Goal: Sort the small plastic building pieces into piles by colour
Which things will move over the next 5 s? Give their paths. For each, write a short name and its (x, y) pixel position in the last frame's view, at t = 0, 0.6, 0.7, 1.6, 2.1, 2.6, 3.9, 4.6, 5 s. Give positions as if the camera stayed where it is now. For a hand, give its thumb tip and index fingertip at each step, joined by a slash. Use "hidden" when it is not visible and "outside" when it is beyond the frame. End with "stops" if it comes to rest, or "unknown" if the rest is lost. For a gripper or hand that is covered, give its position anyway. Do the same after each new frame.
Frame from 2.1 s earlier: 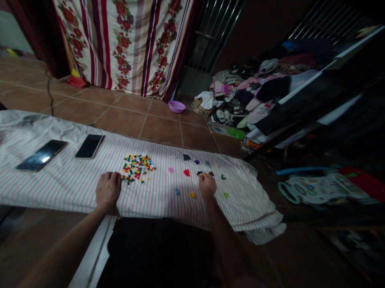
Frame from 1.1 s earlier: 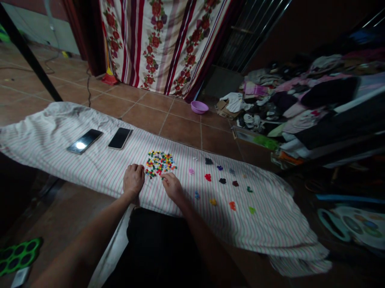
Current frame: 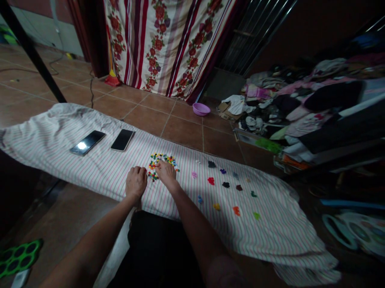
small black building piece: (158, 162) (164, 172) (169, 173) (228, 189) (228, 187) hidden hidden hidden hidden
right hand: (157, 168)/(156, 167) (166, 176)/(163, 174) (170, 178)/(167, 175) (231, 193)/(229, 190) (231, 192)/(228, 190) (198, 178)/(193, 175) (156, 165)/(155, 167) (154, 165)/(153, 165) (156, 167)/(155, 166)

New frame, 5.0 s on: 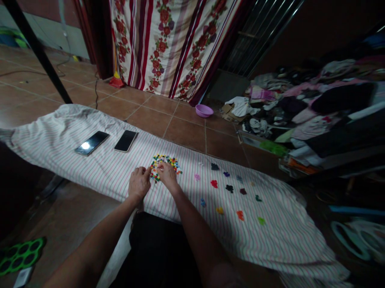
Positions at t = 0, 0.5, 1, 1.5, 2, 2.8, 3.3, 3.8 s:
small black building piece: (159, 165) (161, 170) (178, 173) (220, 190) (231, 193) (227, 187) (226, 187) hidden
right hand: (159, 169)/(158, 168) (161, 172)/(160, 170) (181, 177)/(179, 176) (222, 193)/(221, 189) (234, 198)/(231, 194) (228, 190)/(227, 186) stops

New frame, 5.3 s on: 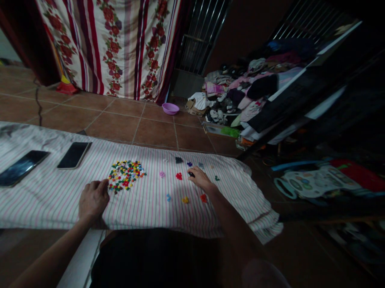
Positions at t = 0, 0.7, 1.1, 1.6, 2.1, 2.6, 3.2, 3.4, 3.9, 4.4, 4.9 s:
right hand: (190, 178)/(186, 173) (192, 179)/(189, 173) (190, 180)/(186, 173) (190, 179)/(186, 174) (191, 180)/(188, 172) (188, 176)/(187, 173) (212, 184)/(207, 180) (204, 188)/(199, 185) (181, 184)/(180, 177) (176, 177)/(176, 174) (173, 177)/(174, 174)

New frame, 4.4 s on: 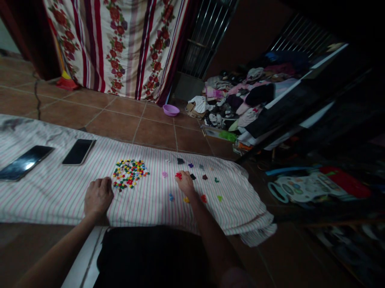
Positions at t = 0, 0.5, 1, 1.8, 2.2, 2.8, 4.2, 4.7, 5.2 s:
small dark green building piece: hidden hidden hidden hidden hidden hidden (145, 176) (163, 181) (202, 186)
right hand: (178, 178)/(178, 175) (175, 177)/(176, 175) (175, 175)/(176, 174) (164, 176)/(164, 172) (163, 176)/(161, 172) (160, 174)/(159, 171) (148, 180)/(145, 177) (165, 184)/(162, 182) (203, 187)/(201, 184)

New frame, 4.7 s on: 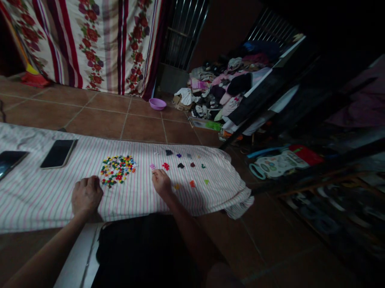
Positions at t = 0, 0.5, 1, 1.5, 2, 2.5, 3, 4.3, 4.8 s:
small dark green building piece: (153, 172) (190, 172) (205, 169) (204, 168) (202, 166) (202, 166) hidden hidden hidden
right hand: (155, 175)/(152, 174) (191, 173)/(189, 171) (208, 172)/(206, 170) (208, 170)/(205, 169) (202, 170)/(201, 168) (190, 173)/(188, 173) (174, 177)/(172, 178) (122, 183)/(122, 181) (123, 183)/(122, 183)

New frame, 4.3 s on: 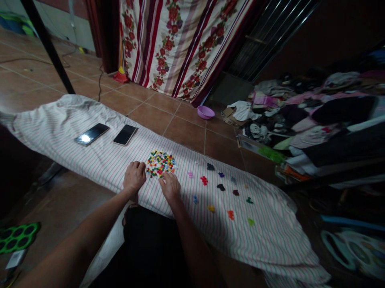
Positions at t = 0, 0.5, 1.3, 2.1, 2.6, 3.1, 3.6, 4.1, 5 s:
small green building piece: (161, 176) (162, 177) (177, 184) (217, 198) (235, 205) (253, 206) (255, 204) (252, 202) (252, 202)
right hand: (161, 179)/(161, 177) (162, 179)/(161, 178) (178, 187)/(175, 187) (217, 201)/(213, 197) (234, 207)/(231, 204) (254, 212)/(249, 207) (257, 207)/(253, 202) (252, 208)/(248, 204) (221, 200)/(216, 197)

